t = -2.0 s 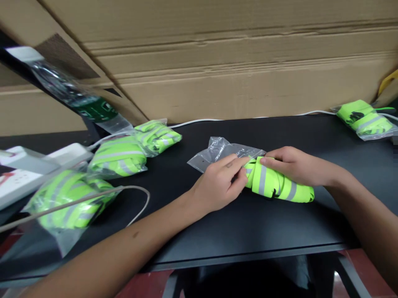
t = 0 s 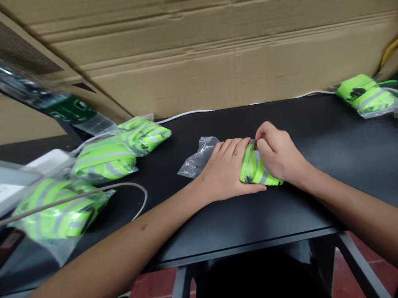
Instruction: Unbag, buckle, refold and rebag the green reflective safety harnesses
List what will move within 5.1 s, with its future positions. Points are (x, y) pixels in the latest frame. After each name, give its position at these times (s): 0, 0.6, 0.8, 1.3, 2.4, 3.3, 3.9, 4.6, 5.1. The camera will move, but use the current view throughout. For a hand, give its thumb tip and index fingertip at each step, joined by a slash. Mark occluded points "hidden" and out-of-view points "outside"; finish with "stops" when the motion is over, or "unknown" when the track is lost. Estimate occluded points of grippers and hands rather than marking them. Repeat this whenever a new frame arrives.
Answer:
green reflective safety harness: (256, 168) (251, 164) (249, 164) (243, 164) (213, 164) (223, 163) (231, 158) (249, 180) (245, 189)
clear zip bag: (210, 161) (205, 162) (205, 163) (207, 161) (211, 162) (226, 161) (233, 157) (248, 177) (244, 187)
left hand: (265, 188)/(254, 143) (258, 179)/(246, 143) (258, 180)/(246, 144) (262, 197)/(249, 141) (239, 170)/(243, 144) (243, 181)/(241, 139) (241, 167)/(240, 149) (236, 124)/(256, 134) (239, 139)/(246, 141)
right hand: (260, 141)/(258, 143) (252, 147)/(254, 155) (263, 178)/(248, 157) (267, 171)/(254, 154) (245, 167)/(239, 166) (242, 167)/(234, 165) (254, 171)/(239, 153) (258, 140)/(261, 134) (265, 131)/(267, 150)

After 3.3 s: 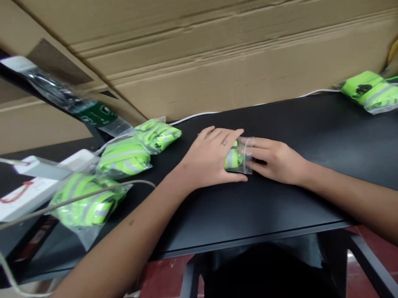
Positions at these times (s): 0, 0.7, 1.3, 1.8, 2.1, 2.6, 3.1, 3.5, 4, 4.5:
green reflective safety harness: (229, 158) (236, 153) (253, 172) (249, 182) (252, 187) (255, 176) (254, 175) (253, 174) (258, 181) (260, 178)
clear zip bag: (231, 156) (238, 152) (252, 169) (249, 180) (251, 185) (255, 174) (254, 173) (254, 171) (259, 178) (260, 176)
left hand: (247, 177)/(245, 136) (245, 161)/(245, 145) (240, 119)/(260, 130) (244, 135)/(250, 137) (247, 140)/(252, 140) (238, 133)/(239, 133) (239, 133)/(238, 132) (241, 134)/(240, 134) (240, 137)/(239, 134) (239, 137)/(236, 141)
right hand: (247, 162)/(239, 160) (258, 163)/(243, 146) (261, 132)/(263, 129) (268, 126)/(270, 145) (264, 142)/(272, 149) (268, 130)/(273, 137) (264, 129)/(270, 138) (262, 131)/(268, 142) (264, 135)/(271, 145) (266, 134)/(274, 141)

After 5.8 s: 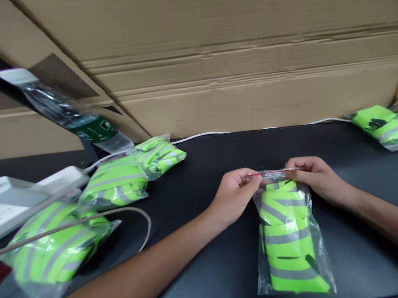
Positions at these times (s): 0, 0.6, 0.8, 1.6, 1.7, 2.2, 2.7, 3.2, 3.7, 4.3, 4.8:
green reflective safety harness: (289, 237) (289, 242) (290, 245) (286, 234) (286, 234) (279, 231) (277, 230) (279, 238) (280, 242) (284, 244) (280, 244)
clear zip bag: (290, 233) (290, 238) (291, 240) (286, 229) (286, 229) (280, 227) (279, 227) (279, 233) (280, 238) stops
left hand: (267, 176)/(266, 178) (272, 181)/(271, 185) (272, 183)/(271, 186) (270, 176)/(269, 177) (267, 174)/(266, 176) (261, 173)/(261, 177) (264, 175)/(261, 177) (267, 175)/(266, 178) (272, 180)/(271, 182) (272, 179)/(271, 179) (267, 177)/(266, 183)
right hand: (281, 172)/(290, 183) (279, 179)/(283, 184) (280, 184)/(285, 185) (277, 178)/(282, 183) (278, 176)/(281, 182) (284, 170)/(286, 179) (287, 174)/(293, 183) (283, 178)/(288, 185) (280, 184)/(287, 189) (278, 189)/(284, 189) (286, 186)/(289, 189)

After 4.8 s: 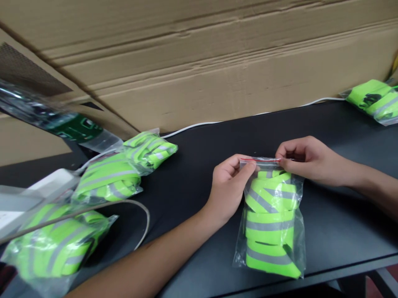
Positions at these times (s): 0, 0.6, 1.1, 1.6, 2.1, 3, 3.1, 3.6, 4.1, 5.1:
green reflective safety harness: (272, 223) (273, 230) (275, 233) (251, 178) (280, 177) (285, 140) (298, 125) hidden hidden outside
clear zip bag: (271, 219) (273, 225) (275, 227) (250, 176) (278, 173) (280, 139) (293, 123) hidden hidden outside
green reflective safety harness: (150, 151) (150, 151) (150, 151) (150, 151) (150, 151) (150, 151) (150, 151) (150, 151) (146, 149) (246, 151)
clear zip bag: (149, 151) (149, 151) (149, 151) (149, 151) (149, 151) (149, 151) (149, 151) (149, 151) (144, 150) (250, 152)
left hand: (258, 162)/(257, 168) (270, 171)/(266, 171) (270, 171)/(269, 173) (233, 147)/(228, 155) (248, 153)/(245, 149) (247, 149)/(245, 153) (246, 149)/(245, 152) (243, 155)/(245, 161) (184, 148)/(160, 133) (243, 177)/(233, 165)
right hand: (277, 168)/(281, 171) (271, 173)/(274, 176) (271, 176)/(274, 179) (297, 130)/(322, 141) (279, 157)/(275, 131) (290, 156)/(291, 135) (301, 140)/(306, 118) unknown

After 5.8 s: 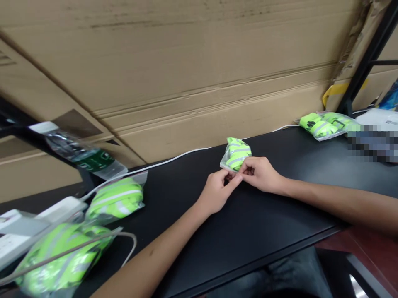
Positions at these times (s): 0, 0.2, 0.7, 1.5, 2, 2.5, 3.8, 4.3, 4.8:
green reflective safety harness: (237, 155) (235, 156) (230, 161) (240, 170) (231, 163) (230, 165) (254, 150) (245, 155) (243, 155)
clear zip bag: (236, 157) (234, 159) (232, 166) (241, 170) (230, 163) (230, 165) (218, 163) (156, 150) (156, 173)
left hand: (238, 175)/(236, 182) (238, 174)/(238, 184) (233, 178)/(230, 192) (230, 177)/(223, 159) (227, 173)/(220, 163) (225, 170)/(218, 161) (213, 164)/(205, 176) (167, 157)/(169, 159) (181, 155)/(190, 160)
right hand: (239, 175)/(243, 177) (237, 180)/(245, 178) (243, 166)/(252, 166) (256, 157)/(257, 160) (262, 157)/(256, 158) (252, 172)/(247, 156) (262, 152)/(261, 147) (259, 161)/(251, 151) (254, 167)/(249, 153)

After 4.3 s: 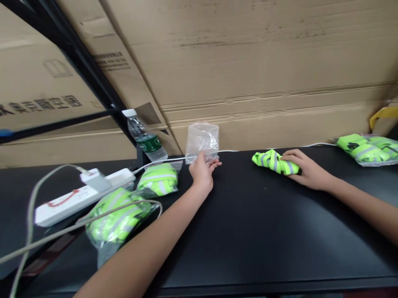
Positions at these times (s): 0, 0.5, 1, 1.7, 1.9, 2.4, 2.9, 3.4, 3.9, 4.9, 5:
green reflective safety harness: (275, 163) (272, 163) (266, 170) (267, 178) (266, 177) (267, 166) (257, 169) (270, 173) (265, 167) (265, 180) (266, 181)
clear zip bag: (203, 142) (203, 161) stops
left hand: (204, 151)/(205, 154) (216, 151)/(222, 158) (262, 183)/(259, 162) (262, 196)/(263, 196) (258, 188)/(265, 184) (273, 214)/(279, 201) (259, 184)/(250, 169) (252, 178)/(260, 164) (260, 183)/(261, 166) (261, 181)/(263, 178) (263, 185)/(266, 183)
right hand: (288, 173)/(280, 161) (282, 178)/(278, 162) (279, 179)/(272, 170) (286, 172)/(285, 174) (280, 177)/(277, 168) (285, 168)/(279, 172) (281, 165)/(277, 153) (281, 181)/(280, 167) (283, 180)/(273, 173) (282, 201)/(280, 188) (284, 198)/(281, 185)

